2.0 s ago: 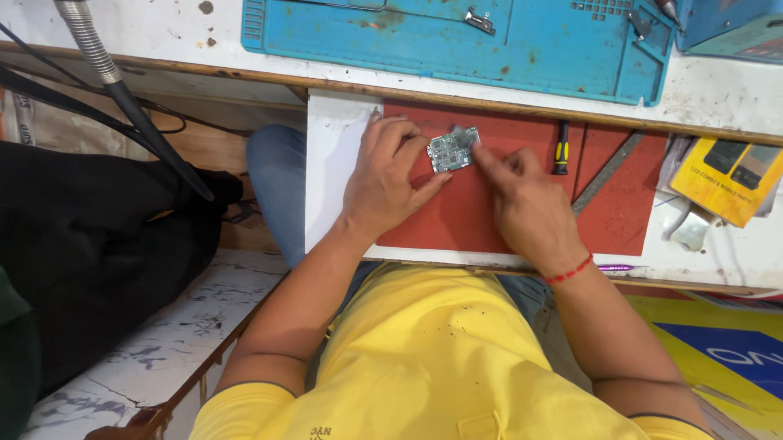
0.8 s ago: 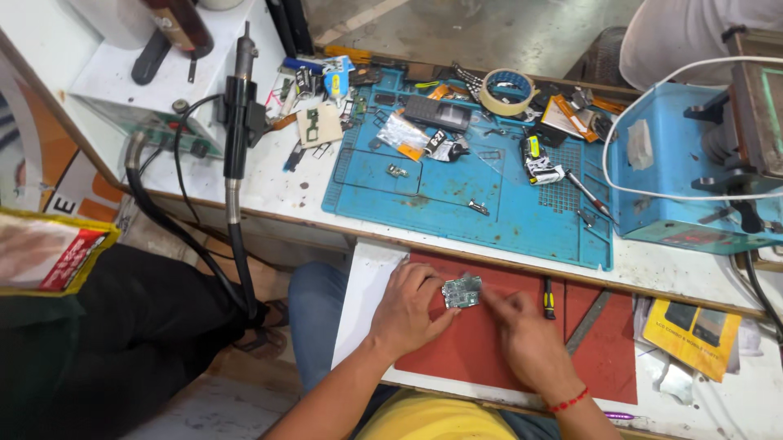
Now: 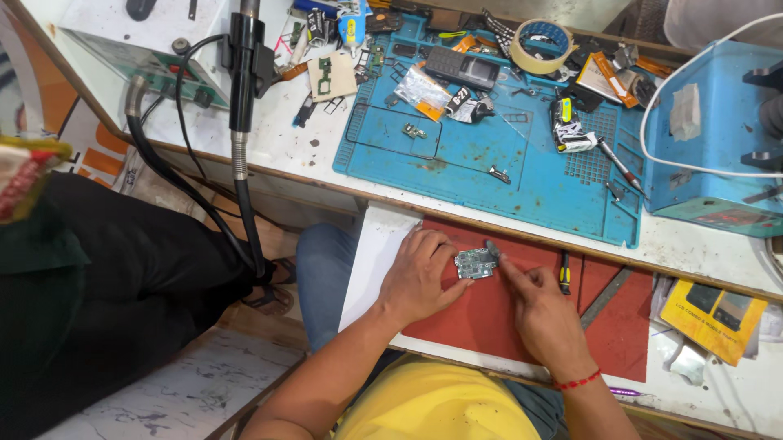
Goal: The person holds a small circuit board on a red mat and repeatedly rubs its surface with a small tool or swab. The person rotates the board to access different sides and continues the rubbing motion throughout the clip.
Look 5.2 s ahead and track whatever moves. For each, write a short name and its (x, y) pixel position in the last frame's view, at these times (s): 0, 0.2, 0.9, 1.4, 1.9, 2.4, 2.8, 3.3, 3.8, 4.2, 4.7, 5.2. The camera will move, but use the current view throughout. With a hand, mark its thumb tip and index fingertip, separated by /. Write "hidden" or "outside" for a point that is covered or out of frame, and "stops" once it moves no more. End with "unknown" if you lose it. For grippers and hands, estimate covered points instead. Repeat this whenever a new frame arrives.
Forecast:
purple toothbrush: (493, 249) (476, 266) (473, 263) (473, 261) (469, 264) (475, 261) (489, 244) (482, 251) (472, 264) (484, 252) (485, 247) (484, 254)
right hand: (515, 302)/(494, 269) (515, 303)/(489, 268) (514, 304)/(487, 267) (512, 299)/(488, 265) (510, 301)/(485, 267) (508, 297)/(488, 264) (515, 291)/(494, 259) (511, 295)/(490, 262) (503, 300)/(486, 270) (508, 293)/(492, 262) (509, 286)/(493, 258) (511, 292)/(494, 260)

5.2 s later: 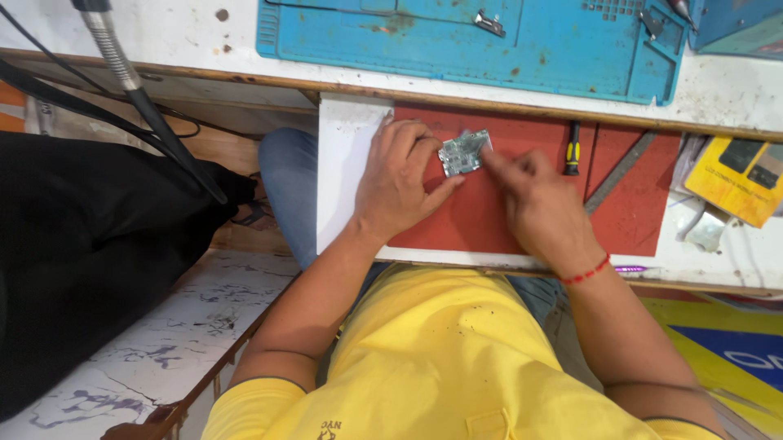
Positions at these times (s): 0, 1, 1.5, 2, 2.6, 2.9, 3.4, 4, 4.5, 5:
purple toothbrush: (472, 144) (473, 143) (475, 139) (472, 139) (455, 161) (456, 156) (460, 159) (471, 129) (466, 136) (472, 140)
right hand: (508, 187)/(485, 151) (513, 189)/(487, 154) (507, 185)/(485, 153) (508, 185)/(481, 150) (494, 207)/(465, 164) (499, 197)/(470, 159) (507, 201)/(476, 162) (501, 190)/(474, 155) (501, 188)/(474, 153) (505, 193)/(480, 159)

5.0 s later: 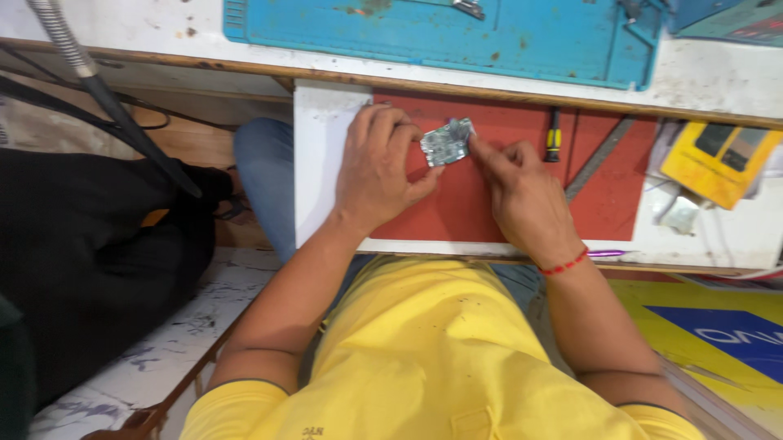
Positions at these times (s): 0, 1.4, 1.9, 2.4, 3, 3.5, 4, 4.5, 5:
purple toothbrush: (459, 131) (439, 153) (446, 147) (457, 147) (447, 156) (442, 157) (443, 148) (445, 156) (440, 146)
right hand: (493, 185)/(467, 151) (491, 191)/(456, 150) (494, 187)/(465, 149) (498, 188)/(471, 150) (492, 196)/(463, 154) (492, 195)/(460, 155) (494, 189)/(464, 148) (484, 202)/(457, 159) (493, 186)/(460, 147)

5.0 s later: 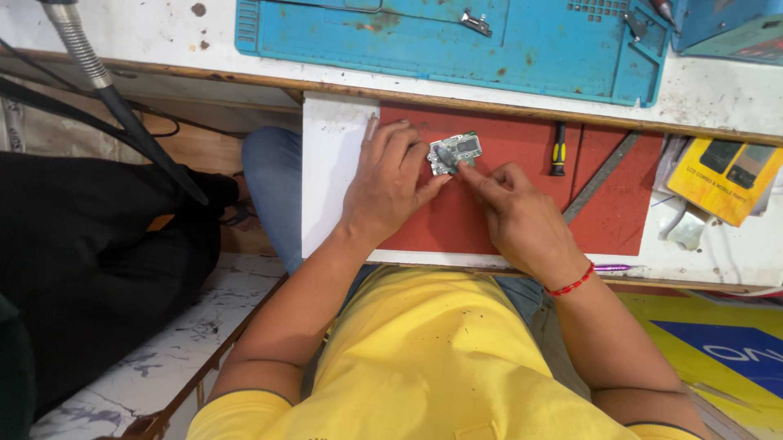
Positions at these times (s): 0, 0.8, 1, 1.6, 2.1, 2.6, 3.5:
left hand: (438, 183)/(423, 148) (443, 183)/(426, 148) (442, 183)/(427, 147) (437, 180)/(428, 145) (439, 181)/(425, 141) (436, 180)/(422, 143) (437, 180)/(455, 176)
right hand: (500, 197)/(468, 158) (490, 190)/(467, 154) (495, 191)/(465, 155) (484, 207)/(460, 161) (485, 199)/(455, 160) (490, 198)/(459, 160) (467, 187)/(474, 156)

